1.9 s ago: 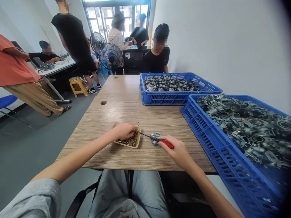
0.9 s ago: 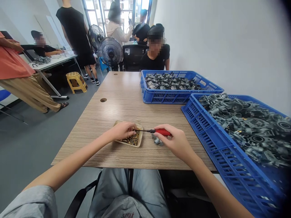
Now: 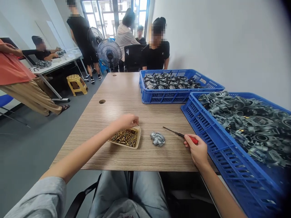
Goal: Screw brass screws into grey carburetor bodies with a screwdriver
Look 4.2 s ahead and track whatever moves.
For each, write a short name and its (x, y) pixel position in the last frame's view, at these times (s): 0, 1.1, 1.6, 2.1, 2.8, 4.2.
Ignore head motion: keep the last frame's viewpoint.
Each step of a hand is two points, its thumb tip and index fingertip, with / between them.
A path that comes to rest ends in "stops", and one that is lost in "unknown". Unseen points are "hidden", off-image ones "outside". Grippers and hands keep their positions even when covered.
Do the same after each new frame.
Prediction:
left hand: (134, 124)/(136, 124) (160, 132)/(162, 132) (157, 135)/(160, 136) (158, 137)/(161, 138) (165, 145)/(164, 133) (161, 145)/(156, 135)

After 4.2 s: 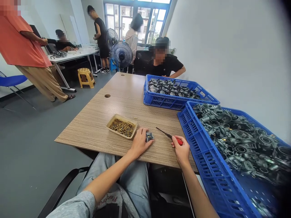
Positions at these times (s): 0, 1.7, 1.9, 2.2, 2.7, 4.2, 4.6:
red-handled screwdriver: (172, 137) (126, 115) (130, 113) (150, 117) (163, 134) (179, 152) (177, 150)
right hand: (172, 136)/(174, 137) (127, 115)/(126, 116) (131, 113)/(130, 112) (151, 117)/(151, 117) (164, 134)/(164, 133) (183, 154)/(180, 151) (181, 153)/(177, 151)

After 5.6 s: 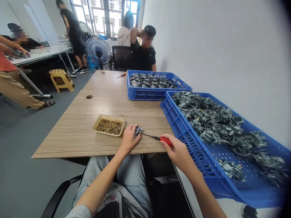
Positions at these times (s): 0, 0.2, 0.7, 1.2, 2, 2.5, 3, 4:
right hand: (162, 141)/(160, 137) (161, 142)/(159, 138) (161, 141)/(159, 138) (161, 141)/(159, 138) (160, 141)/(158, 138) (164, 137)/(162, 137) (165, 136)/(163, 137) (163, 147)/(165, 144)

